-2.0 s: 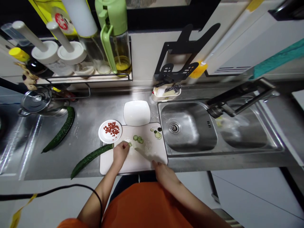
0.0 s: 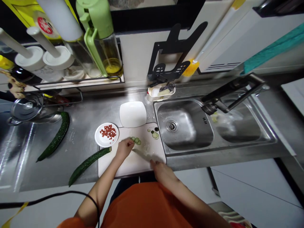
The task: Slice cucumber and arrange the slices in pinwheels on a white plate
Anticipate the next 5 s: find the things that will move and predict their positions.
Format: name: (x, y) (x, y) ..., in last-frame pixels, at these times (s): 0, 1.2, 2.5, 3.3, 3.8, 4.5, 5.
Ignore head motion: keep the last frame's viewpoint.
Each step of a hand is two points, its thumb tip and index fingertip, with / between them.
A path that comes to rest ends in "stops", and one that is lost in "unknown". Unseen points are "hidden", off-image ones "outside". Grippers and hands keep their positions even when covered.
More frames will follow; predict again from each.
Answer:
cucumber slice: hidden (128, 146) (122, 143) stops
left hand: (133, 144)/(134, 144) (127, 146)/(128, 147) (120, 144)/(120, 142) (136, 141)/(138, 138) (136, 141)/(138, 141) (128, 146)/(129, 147) (127, 147)/(128, 149)
right hand: (161, 170)/(152, 165) (154, 165)/(148, 161) (160, 168)/(151, 165) (159, 168)/(152, 164) (159, 167)/(151, 163) (160, 168)/(152, 163) (154, 166)/(147, 162)

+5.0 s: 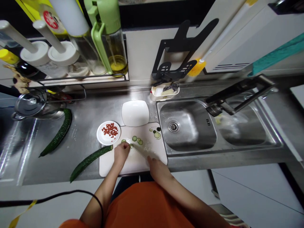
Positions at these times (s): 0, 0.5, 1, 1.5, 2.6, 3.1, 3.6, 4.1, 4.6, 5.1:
cucumber slice: (131, 145) (131, 145) (131, 145) (126, 142) stops
cucumber slice: (141, 142) (141, 142) (141, 142) (141, 142) (141, 142) (141, 143) (133, 143) stops
left hand: (128, 146)/(129, 148) (128, 146)/(130, 147) (128, 146)/(130, 146) (125, 143)/(125, 144) (139, 142)/(140, 141) (141, 143)/(141, 143) (132, 143)/(132, 143) (130, 145)/(131, 147) stops

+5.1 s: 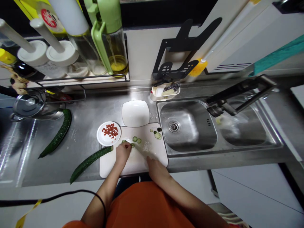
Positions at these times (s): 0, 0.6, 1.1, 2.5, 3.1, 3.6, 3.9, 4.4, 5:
cucumber slice: (133, 145) (129, 143) (125, 141) (124, 141) (124, 141) (124, 141) (124, 141) (124, 141) hidden
cucumber slice: (139, 141) (139, 141) (139, 141) (141, 140) (134, 145) (133, 145) (133, 145) (133, 145) (125, 141)
left hand: (129, 146)/(131, 146) (127, 144)/(127, 145) (123, 143)/(123, 142) (139, 141)/(140, 142) (131, 145)/(132, 145) (130, 146)/(132, 146) (130, 146)/(131, 145) (130, 146)/(132, 146) (123, 143)/(124, 143)
right hand: (155, 166)/(148, 161) (161, 170)/(152, 164) (160, 169)/(152, 164) (160, 167)/(152, 163) (163, 171)/(154, 165) (157, 166)/(150, 162) (157, 166)/(150, 162) (156, 167)/(149, 162) (160, 169)/(152, 163)

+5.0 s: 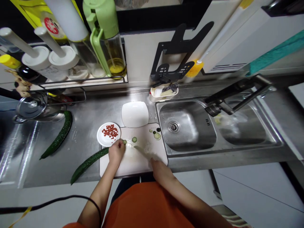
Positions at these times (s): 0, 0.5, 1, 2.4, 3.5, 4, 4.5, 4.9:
cucumber slice: (134, 139) (134, 139) (135, 140) (133, 145) (133, 145) (131, 145) (124, 142) (124, 141)
left hand: (123, 144)/(123, 143) (122, 144)/(122, 141) (133, 141)/(136, 136) (131, 146)/(131, 146) (130, 146)/(131, 147) (129, 145)/(130, 147) (122, 143)/(123, 144) (126, 143)/(126, 140)
right hand: (160, 169)/(152, 163) (160, 169)/(152, 164) (160, 168)/(152, 164) (161, 170)/(153, 165) (153, 164)/(147, 160) (161, 170)/(153, 165) stops

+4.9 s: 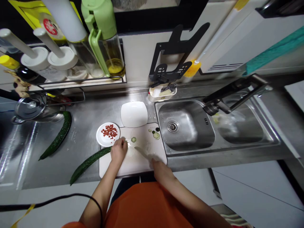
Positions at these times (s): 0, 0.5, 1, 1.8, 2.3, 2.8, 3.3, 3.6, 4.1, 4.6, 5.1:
cucumber slice: (133, 139) (134, 139) (134, 141) (134, 144) (133, 145) (133, 145) (134, 145) (133, 145) (133, 146) (133, 145) (124, 142)
left hand: (125, 142)/(125, 140) (133, 141)/(135, 137) (133, 142)/(135, 141) (133, 145)/(133, 146) (130, 145)/(132, 147) (130, 145)/(131, 146) (130, 145)/(132, 146) (130, 145)/(132, 146) (128, 145)/(129, 146) (131, 146)/(131, 148) (122, 143)/(122, 144)
right hand: (160, 169)/(153, 163) (160, 168)/(153, 162) (160, 168)/(153, 162) (161, 170)/(154, 164) (160, 167)/(152, 162) (157, 165)/(150, 161) (155, 163)/(149, 160) (156, 164)/(150, 160) (158, 166)/(152, 162) (161, 167)/(154, 162) (162, 168)/(154, 163)

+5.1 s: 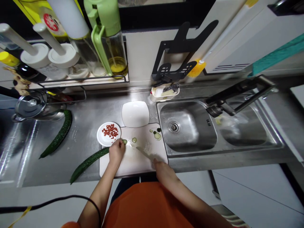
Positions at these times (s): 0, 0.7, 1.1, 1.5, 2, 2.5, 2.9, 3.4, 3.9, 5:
cucumber slice: (134, 140) (134, 140) (135, 140) (135, 142) (135, 145) (135, 145) (134, 146) (134, 145) (134, 145) (125, 142)
left hand: (122, 143)/(123, 144) (131, 142)/(133, 137) (133, 141)/(135, 140) (134, 142)/(135, 142) (132, 146)/(133, 147) (131, 146)/(132, 147) (131, 145)/(132, 147) (131, 145)/(132, 146) (132, 145)/(133, 147) (122, 143)/(122, 140)
right hand: (163, 169)/(155, 164) (163, 169)/(155, 164) (163, 169)/(156, 164) (164, 170)/(155, 164) (160, 168)/(152, 161) (157, 165)/(150, 160) (157, 165)/(149, 159) (155, 164)/(149, 162) (159, 168)/(152, 163) (161, 169)/(153, 163)

